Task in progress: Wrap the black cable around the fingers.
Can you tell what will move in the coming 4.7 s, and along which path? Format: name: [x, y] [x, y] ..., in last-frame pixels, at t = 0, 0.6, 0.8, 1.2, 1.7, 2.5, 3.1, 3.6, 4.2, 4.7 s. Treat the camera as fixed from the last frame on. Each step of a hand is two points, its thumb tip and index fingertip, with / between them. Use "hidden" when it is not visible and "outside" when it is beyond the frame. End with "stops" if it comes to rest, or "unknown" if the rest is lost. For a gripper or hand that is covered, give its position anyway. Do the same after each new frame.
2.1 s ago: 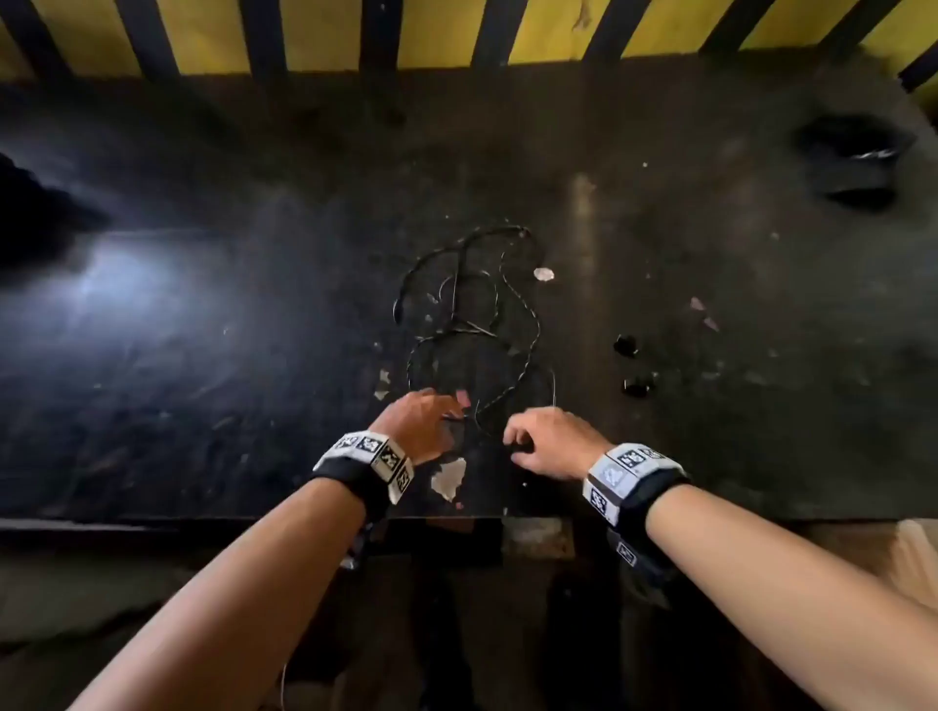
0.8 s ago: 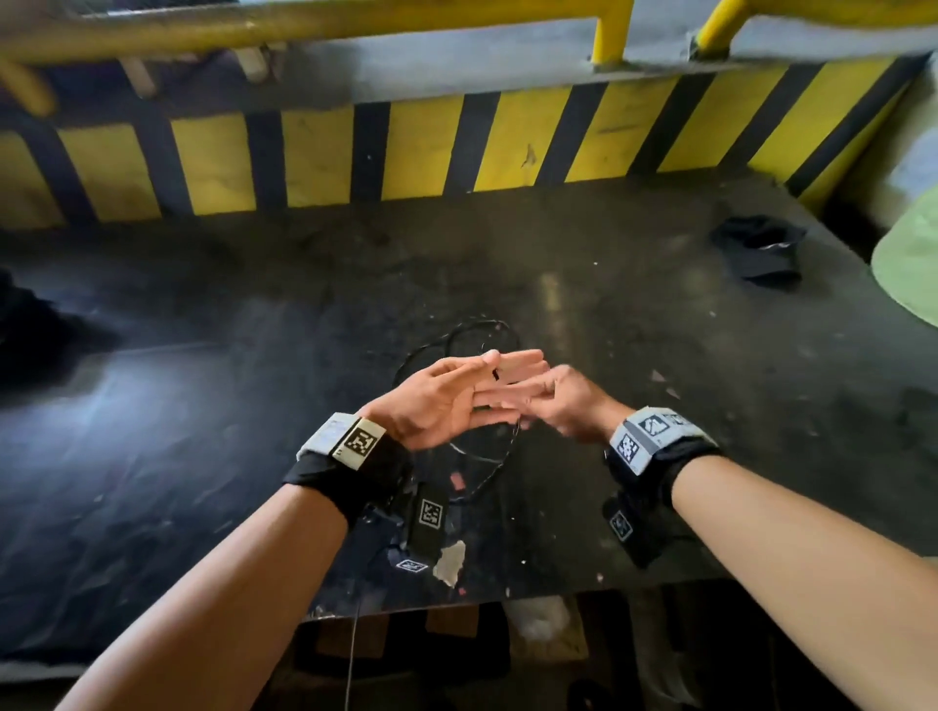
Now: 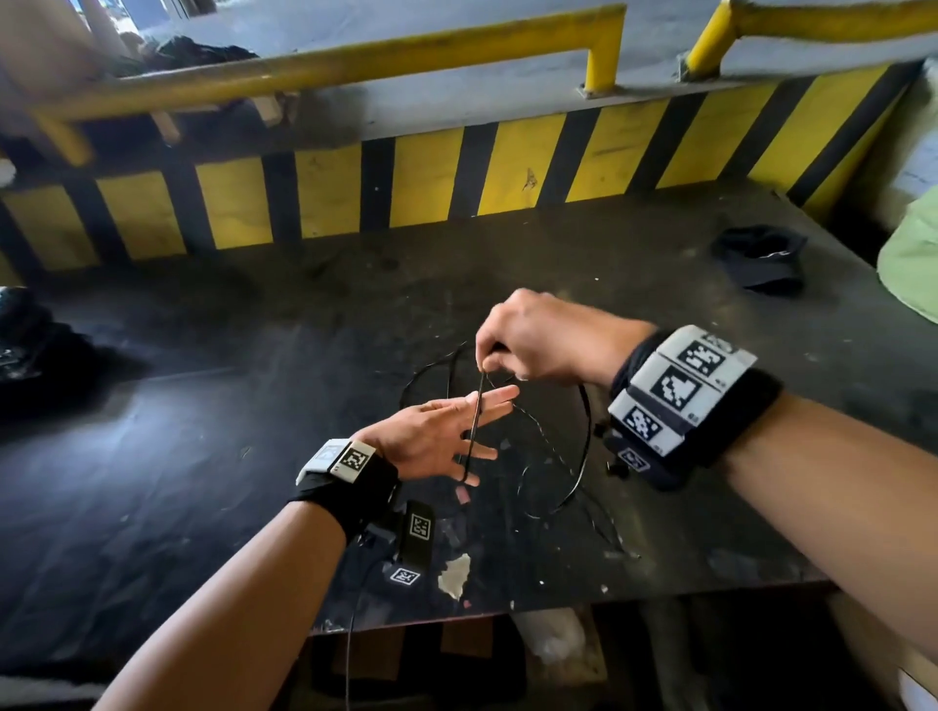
black braided cable: [528, 440] [507, 444] [498, 447] [483, 450] [462, 417] [475, 439] [449, 403] [458, 418] [457, 419] [432, 386]
left hand: [487, 399]/[515, 396] [453, 395]/[500, 388] [448, 395]/[497, 387] [439, 382]/[494, 366] [423, 367]/[453, 356] [449, 395]/[500, 385] [415, 334]/[451, 320] [451, 378]/[485, 381] [453, 387]/[508, 382] [401, 323]/[450, 302]
right hand: [484, 363]/[481, 370] [453, 335]/[446, 336] [456, 344]/[451, 341] [472, 418]/[470, 427] [455, 470]/[460, 481] [455, 353]/[451, 348] [440, 449]/[442, 469] [454, 377]/[449, 368] [444, 349]/[443, 342] [437, 456]/[429, 470]

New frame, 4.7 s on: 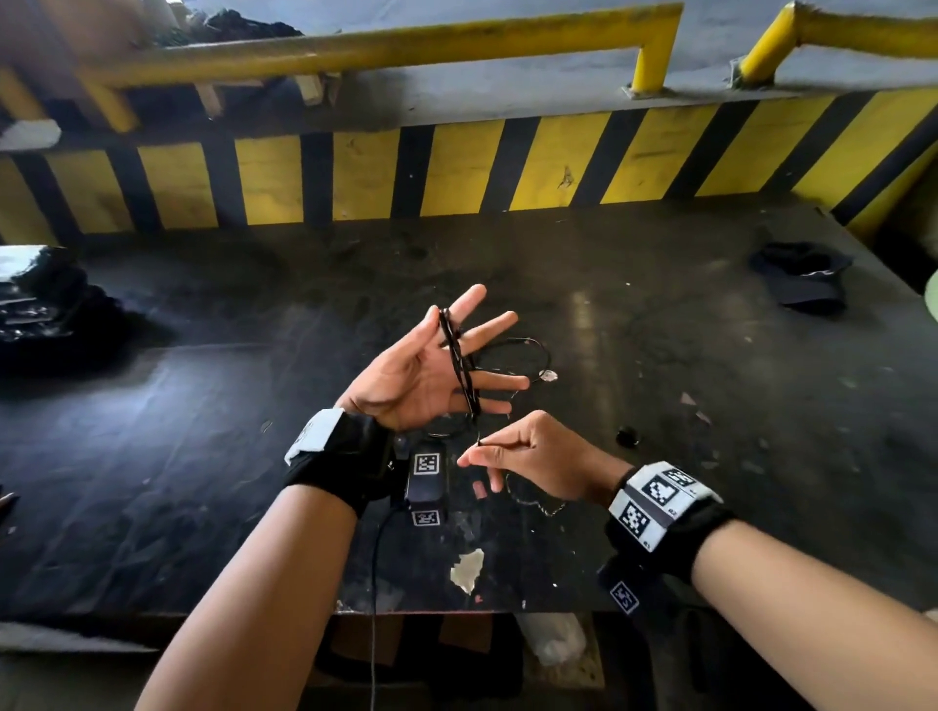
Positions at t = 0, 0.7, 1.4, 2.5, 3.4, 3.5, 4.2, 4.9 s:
black braided cable: [469, 378] [484, 418] [496, 424] [484, 433] [497, 446] [497, 440] [451, 372] [479, 430]
left hand: [448, 312]/[499, 294] [494, 376]/[525, 383] [505, 390]/[560, 391] [491, 383]/[528, 394] [511, 414]/[557, 415] [508, 396]/[561, 397] [435, 317]/[471, 298] [487, 403]/[518, 404]
right hand: [470, 449]/[460, 463] [502, 392]/[498, 383] [488, 348]/[489, 340] [490, 414]/[487, 400] [493, 340]/[500, 334] [497, 347]/[500, 344] [466, 441]/[459, 463] [477, 336]/[474, 357]

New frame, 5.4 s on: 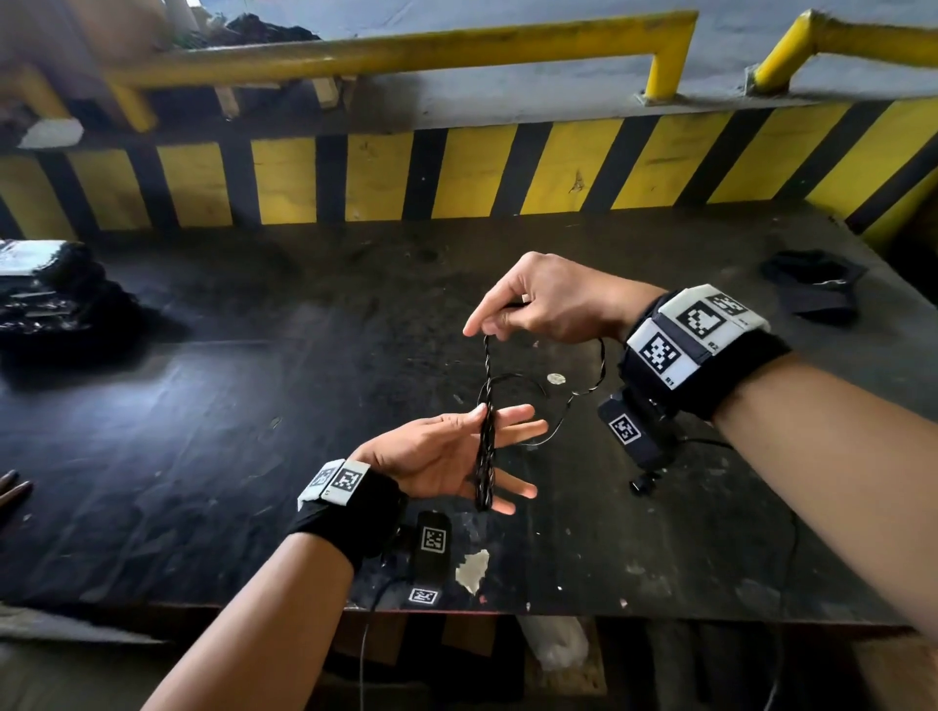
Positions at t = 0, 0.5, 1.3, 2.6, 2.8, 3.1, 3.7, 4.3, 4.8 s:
black braided cable: [488, 440] [471, 380] [475, 440] [478, 468] [474, 454] [475, 398] [478, 420] [488, 456] [474, 389]
left hand: [500, 415]/[543, 417] [469, 323]/[518, 308] [488, 404]/[521, 404] [491, 425]/[534, 427] [483, 406]/[537, 402] [478, 349]/[523, 336] [487, 369]/[515, 379] [503, 413]/[547, 416] [473, 334]/[521, 322]
right hand: [495, 324]/[467, 331] [482, 444]/[476, 463] [477, 366]/[481, 357] [486, 388]/[481, 381] [505, 396]/[494, 397] [476, 473]/[467, 487] [484, 447]/[487, 450] [488, 365]/[489, 357] [481, 470]/[478, 479]

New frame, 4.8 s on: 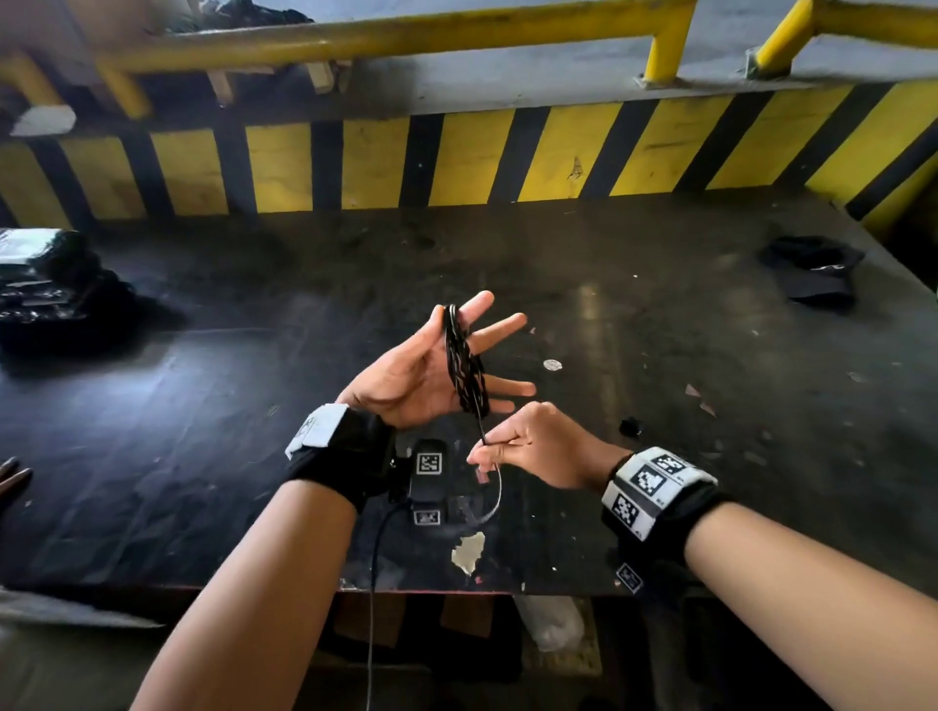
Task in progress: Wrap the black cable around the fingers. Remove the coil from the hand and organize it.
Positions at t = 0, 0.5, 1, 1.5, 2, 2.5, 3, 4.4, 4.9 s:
black braided cable: [466, 369] [455, 392] [483, 443] [491, 444] [497, 435] [511, 457] [499, 462] [611, 470] [597, 474]
left hand: [464, 312]/[513, 301] [449, 341]/[482, 335] [494, 401]/[527, 406] [480, 411]/[479, 417] [475, 400]/[466, 414] [492, 431]/[496, 434] [479, 453]/[478, 464] [617, 430]/[596, 453] [599, 435]/[582, 455]
right hand: [474, 450]/[471, 459] [484, 443]/[486, 453] [494, 378]/[488, 379] [517, 403]/[508, 400] [507, 430]/[506, 449] [521, 430]/[536, 441] [518, 445]/[528, 454] [638, 444]/[631, 451] [642, 466]/[655, 466]

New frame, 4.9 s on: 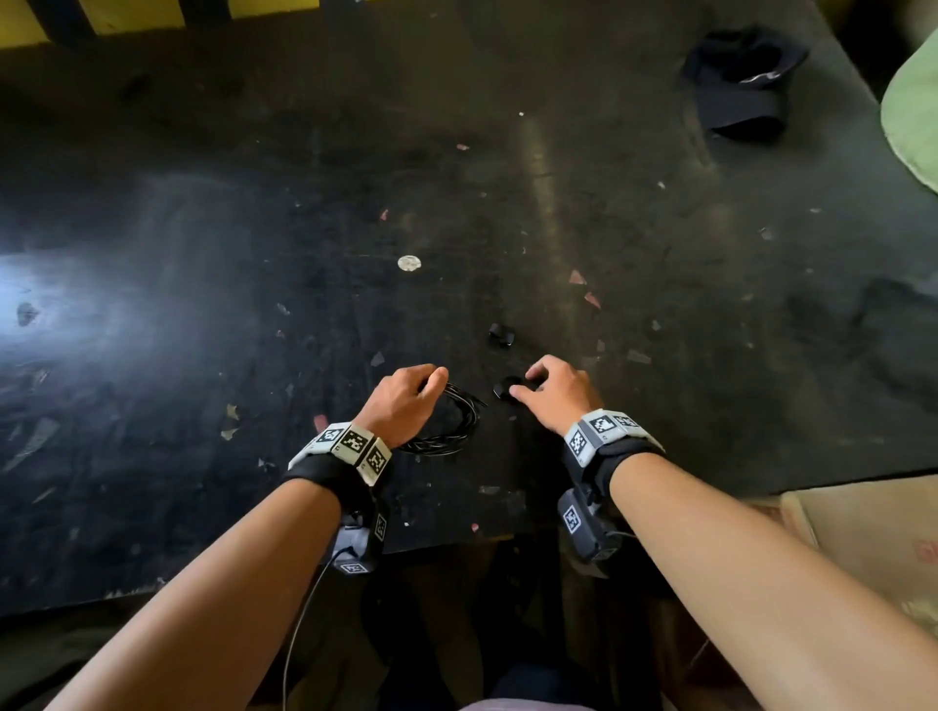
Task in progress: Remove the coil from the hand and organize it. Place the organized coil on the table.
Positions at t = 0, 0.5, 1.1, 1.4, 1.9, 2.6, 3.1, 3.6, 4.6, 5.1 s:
black braided cable: [443, 421] [436, 430] [431, 427] [419, 438] [417, 439] [430, 450] [466, 408] [560, 375] [534, 355] [491, 398]
small black cable strap: [510, 388] [495, 387] [456, 394] [446, 407] [438, 406] [440, 419] [496, 390] [604, 358] [578, 326] [525, 372]
small black cable strap: [501, 336] [501, 336] [501, 336] [501, 336] [501, 336] [501, 336] [501, 336] [496, 334] [464, 371] [432, 388]
left hand: [445, 370]/[423, 399] [439, 379]/[416, 408] [431, 372]/[412, 404] [423, 382]/[408, 419] [424, 386]/[408, 420] [442, 388]/[429, 419] [452, 383]/[447, 398] [494, 348]/[498, 323] [481, 379]/[472, 363] [448, 397]/[455, 409]
right hand: [510, 389]/[527, 383] [486, 388]/[497, 387] [445, 407]/[445, 390] [445, 400]/[445, 400] [455, 374]/[437, 400] [439, 431]/[433, 417] [480, 396]/[482, 382] [578, 365]/[576, 355] [550, 339]/[546, 327] [502, 383]/[497, 368]

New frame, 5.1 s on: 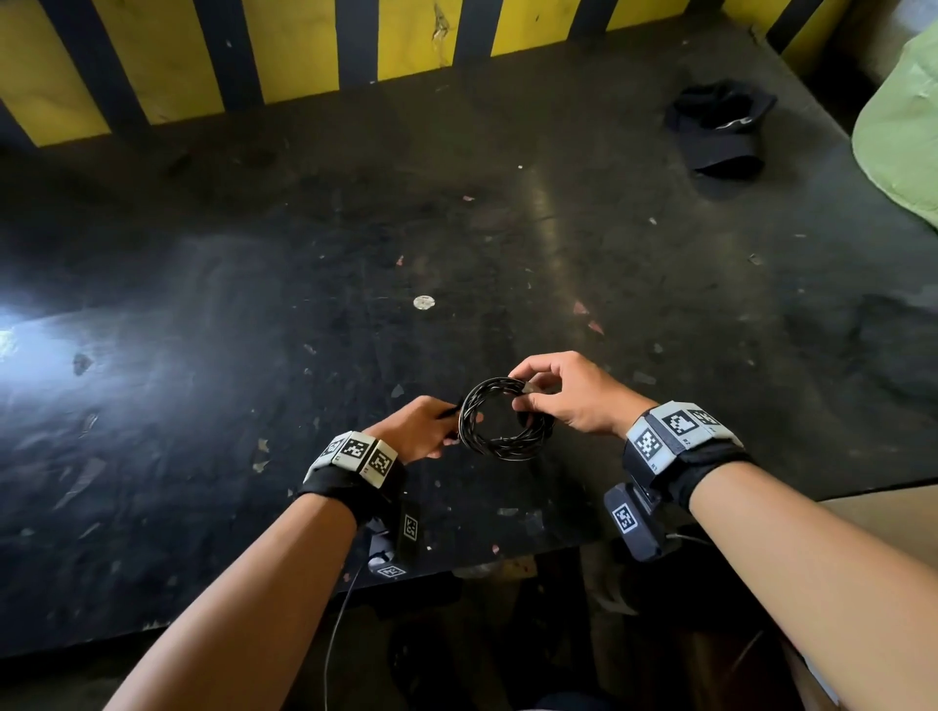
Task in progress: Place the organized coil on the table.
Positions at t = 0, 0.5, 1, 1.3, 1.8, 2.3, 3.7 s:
black braided cable: [504, 418] [500, 425] [517, 456] [516, 460] [494, 452] [495, 436] [472, 451]
small black cable strap: [533, 390] [530, 398] [544, 429] [544, 431] [524, 424] [527, 411] [506, 440]
small black cable strap: [448, 413] [435, 443] [443, 455] [454, 448] [471, 458] [456, 459] [441, 450]
left hand: [464, 420]/[471, 432] [457, 443]/[436, 442] [447, 461]/[460, 475] [452, 461]/[456, 476] [463, 468]/[470, 461] [451, 458]/[471, 445] [458, 454]/[451, 438]
right hand: [514, 404]/[508, 390] [511, 412]/[504, 400] [529, 443]/[523, 429] [529, 446]/[521, 433] [508, 439]/[499, 424] [513, 421]/[504, 408] [492, 445]/[493, 438]

